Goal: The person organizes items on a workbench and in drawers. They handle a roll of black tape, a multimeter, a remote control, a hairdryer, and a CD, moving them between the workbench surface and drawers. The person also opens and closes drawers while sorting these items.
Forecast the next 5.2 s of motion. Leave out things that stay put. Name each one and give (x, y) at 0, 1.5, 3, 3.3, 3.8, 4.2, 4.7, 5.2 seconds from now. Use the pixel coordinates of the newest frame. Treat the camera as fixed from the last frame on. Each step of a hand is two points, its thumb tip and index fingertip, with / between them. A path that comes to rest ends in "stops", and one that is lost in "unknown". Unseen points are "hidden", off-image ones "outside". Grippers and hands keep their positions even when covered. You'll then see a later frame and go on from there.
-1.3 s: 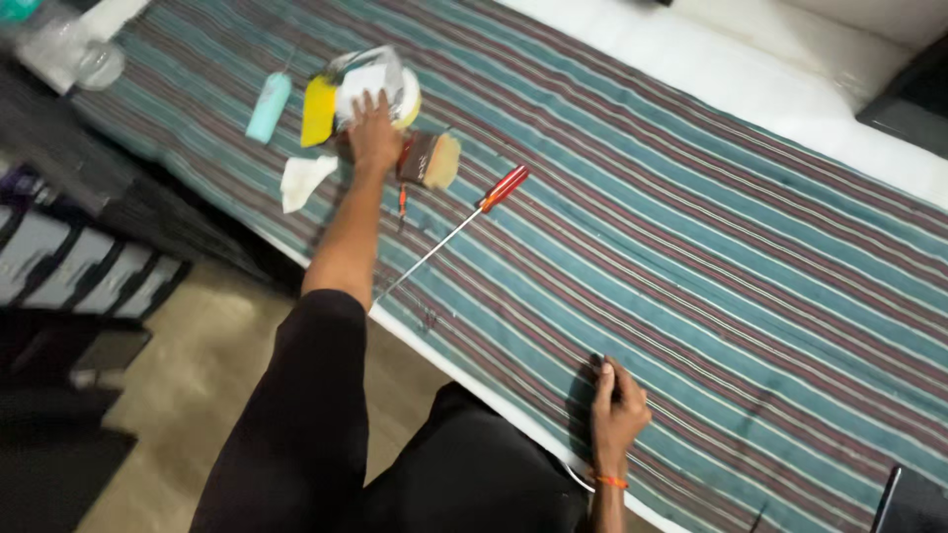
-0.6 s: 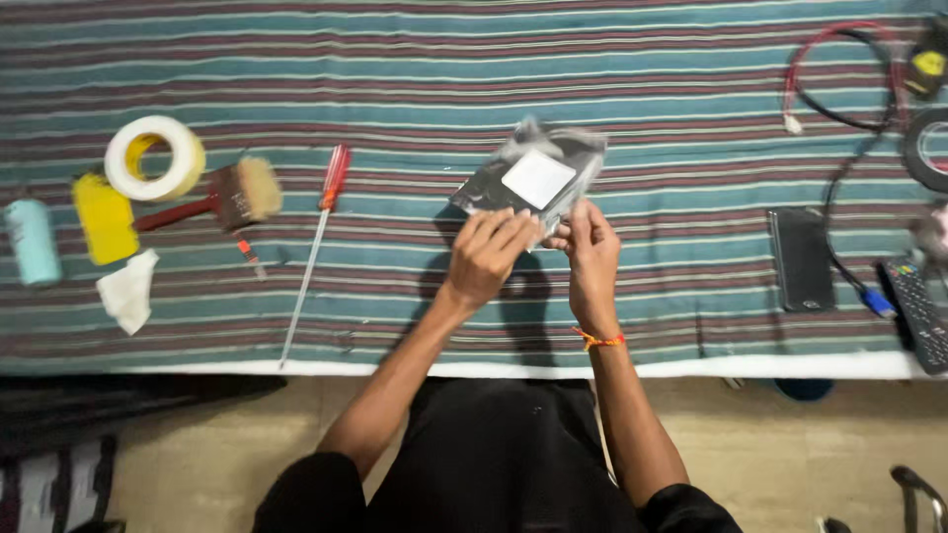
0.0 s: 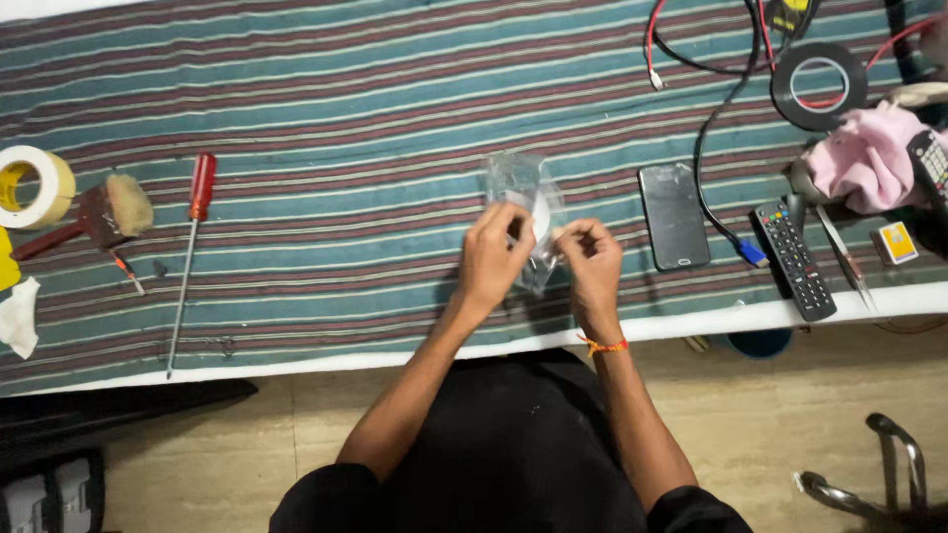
silver and clear plastic pouch: (526, 215) (540, 193) (504, 129) (544, 126) (541, 170) stops
thin black tape roll: (819, 86) (854, 91) (733, 173) (662, 169) (626, 176) (627, 177) (629, 164) (645, 199)
left hand: (531, 225)/(525, 218) (549, 188)/(544, 182) (515, 132)/(508, 135) (595, 173)/(575, 160) (612, 189)/(609, 175) (615, 196)/(619, 172) (610, 199)/(617, 167) (620, 224)/(622, 198)
right hand: (558, 236)/(566, 235) (906, 100)/(926, 80) (744, 203)/(737, 185) (670, 202)/(658, 184) (667, 215)/(687, 194) (602, 248)/(615, 211) (629, 224)/(640, 211) (639, 220)/(650, 210)

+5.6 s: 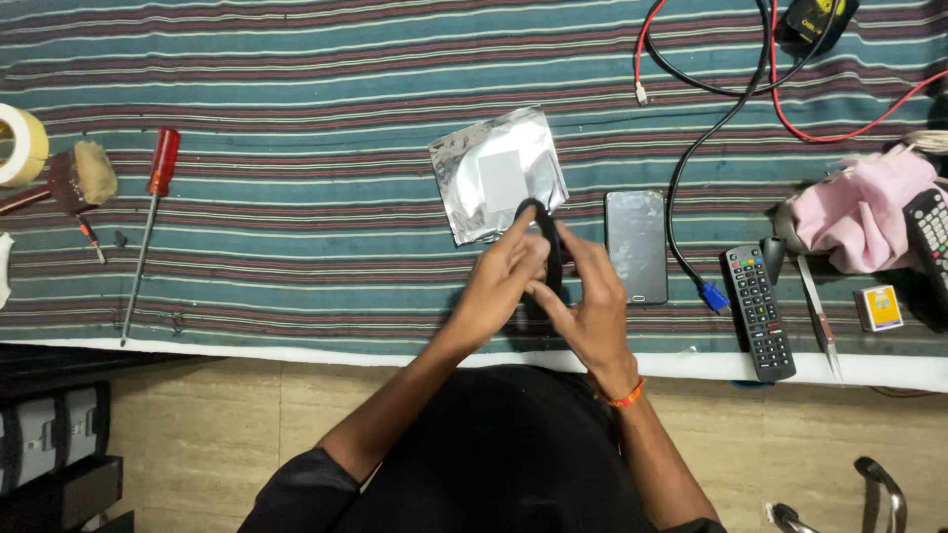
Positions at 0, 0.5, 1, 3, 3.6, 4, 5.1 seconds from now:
thin black tape roll: (545, 244) (538, 294) (538, 322) (552, 326) (567, 344) (542, 343) (571, 367)
blue craft knife: hidden hidden outside hidden (611, 314) (575, 323) (630, 328)
left hand: (544, 248)/(534, 206) (537, 263)/(534, 255) (531, 272)/(530, 269) (566, 268)/(564, 267) (563, 278)/(563, 280) (562, 259)/(565, 261) (609, 275)/(615, 289)
right hand: (535, 280)/(560, 229) (540, 311)/(550, 283) (523, 348)/(547, 302) unknown

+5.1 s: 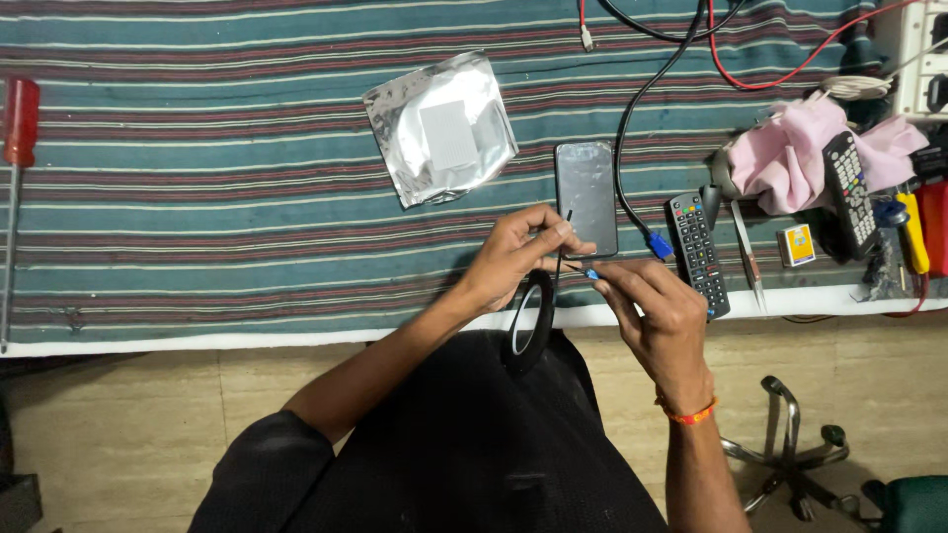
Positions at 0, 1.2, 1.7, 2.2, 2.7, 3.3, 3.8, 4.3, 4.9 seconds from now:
thin black tape roll: (529, 320) (509, 318) (514, 312) (515, 315) (512, 311) (511, 305) (503, 293) (514, 287) (517, 290)
blue craft knife: (595, 275) (698, 297) (614, 265) (563, 301) (561, 285) (559, 285) (552, 278) (567, 239) (575, 230)
left hand: (562, 226)/(568, 240) (558, 228)/(566, 237) (564, 216)/(571, 225) (555, 211)/(563, 221) (550, 213)/(557, 223) (551, 243)/(556, 231) (534, 213)/(539, 207) (546, 196)/(552, 194) (557, 198)/(563, 202)
right hand: (598, 281)/(602, 264) (618, 282)/(612, 267) (602, 264)/(599, 249) (552, 273)/(540, 273) (545, 262)/(540, 267) (549, 266)/(549, 270) (539, 262)/(533, 260) (562, 242)/(564, 213) (567, 230)/(585, 171)

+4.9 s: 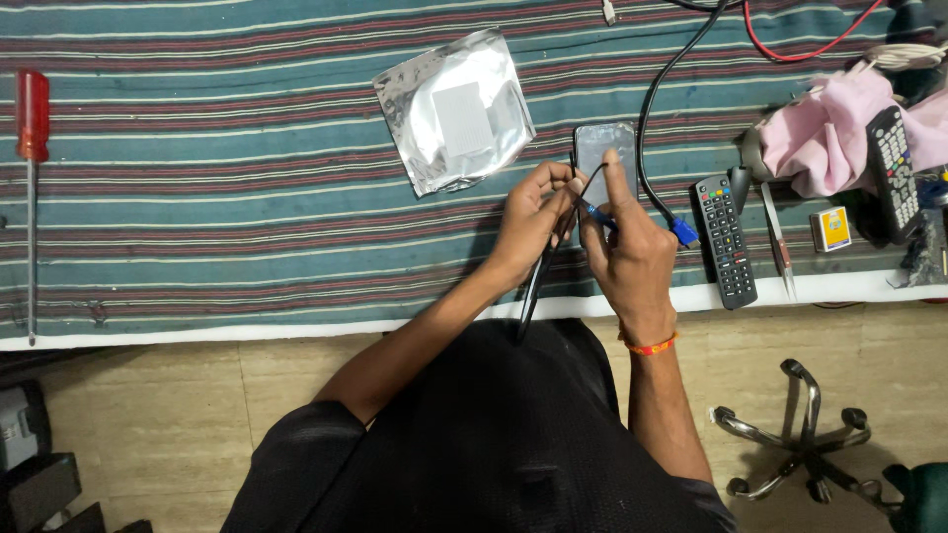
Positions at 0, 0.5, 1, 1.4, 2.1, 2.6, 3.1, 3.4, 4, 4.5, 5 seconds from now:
thin black tape roll: (535, 278) (538, 270) (536, 269) (531, 262) (528, 261) (514, 247) (506, 211) (521, 196) (512, 196) (505, 198) (505, 200)
blue craft knife: (600, 218) (636, 199) (639, 189) (669, 173) (696, 119) (662, 129) stops
left hand: (577, 182)/(583, 186) (580, 186)/(597, 184) (583, 190)/(599, 177) (570, 186)/(584, 177) (564, 183)/(577, 179) (566, 171)/(582, 167) (516, 131)/(528, 110) (499, 198)/(503, 161) (500, 200)/(507, 181) (497, 200)/(502, 181) (489, 202)/(495, 184)
right hand: (588, 215)/(609, 153) (606, 193)/(612, 168) (603, 187)/(608, 194) (647, 172)/(647, 183) (685, 126)/(706, 109) (533, 242)/(541, 234) (557, 210)/(556, 198) (565, 201)/(569, 186) (568, 196)/(578, 162) (575, 190)/(587, 154) (572, 202)/(574, 179)

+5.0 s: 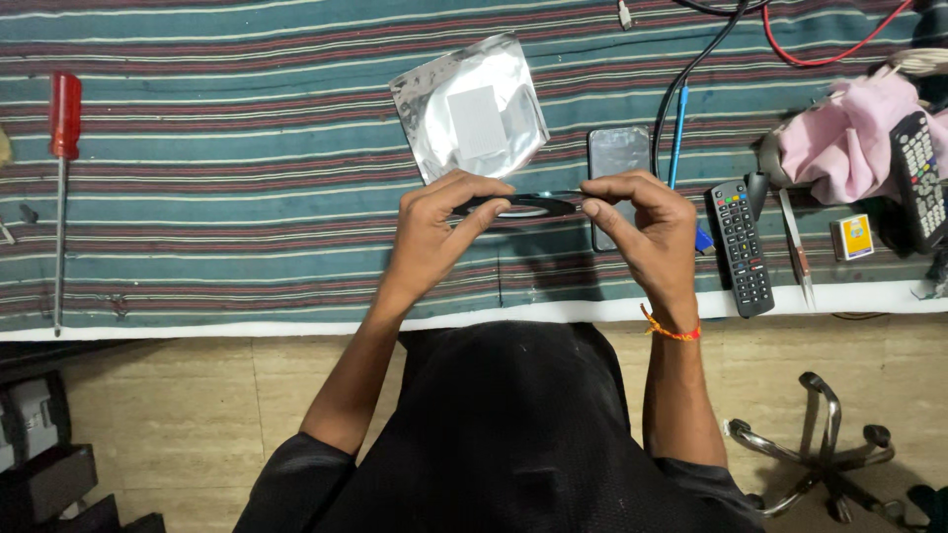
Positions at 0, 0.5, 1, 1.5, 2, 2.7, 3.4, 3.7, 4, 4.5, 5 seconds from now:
thin black tape roll: (518, 206) (517, 203) (514, 211) (520, 211) (524, 218) (527, 221) (522, 220) (517, 219) (516, 233) (514, 230) (521, 234)
left hand: (502, 208)/(509, 189) (504, 206)/(508, 187) (502, 204)/(505, 186) (505, 218)/(508, 204) (510, 231)/(513, 216) (512, 235)/(514, 219) (498, 224)/(501, 211) (483, 214)/(486, 197) (476, 197)/(480, 183) (472, 191)/(477, 182) (484, 198)/(491, 186)
right hand: (585, 208)/(588, 185) (589, 204)/(592, 190) (582, 209)/(591, 196) (595, 220)/(605, 206) (595, 231)/(583, 201) (556, 233)/(560, 210) (562, 232)/(566, 209) (566, 228)/(577, 190) (571, 221)/(596, 172) (563, 219)/(580, 170) (582, 198)/(563, 189)

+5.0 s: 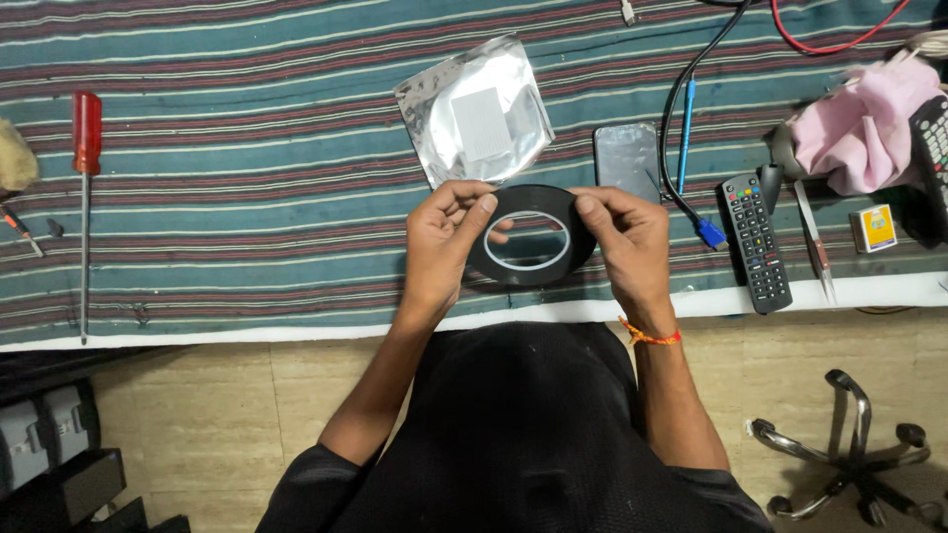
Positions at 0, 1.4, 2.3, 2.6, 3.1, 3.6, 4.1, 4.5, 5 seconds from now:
silver and clear plastic pouch: (474, 113) (474, 107) (511, 120) (520, 116) (517, 161) (459, 191) (456, 198) stops
thin black tape roll: (527, 235) (630, 182) (547, 165) (533, 132) (518, 168) (456, 197) (448, 204) stops
blue craft knife: (684, 135) (684, 135) (684, 135) (684, 135) (684, 135) (684, 135) (719, 120) (696, 227) (458, 448)
left hand: (489, 201)/(496, 189) (504, 166)/(498, 147) (550, 166)/(539, 155) (550, 167)/(537, 162) (500, 152)/(498, 162) (412, 165)/(417, 154) (418, 203)/(402, 189) (466, 339)/(451, 320) (454, 324)/(441, 319)
right hand: (587, 197)/(569, 189) (707, 183)/(683, 177) (574, 189)/(564, 173) (559, 174)/(552, 171) (650, 194)/(650, 168) (643, 168)/(650, 154) (709, 122)/(719, 119) (715, 193)/(723, 182) (505, 366)/(501, 342)

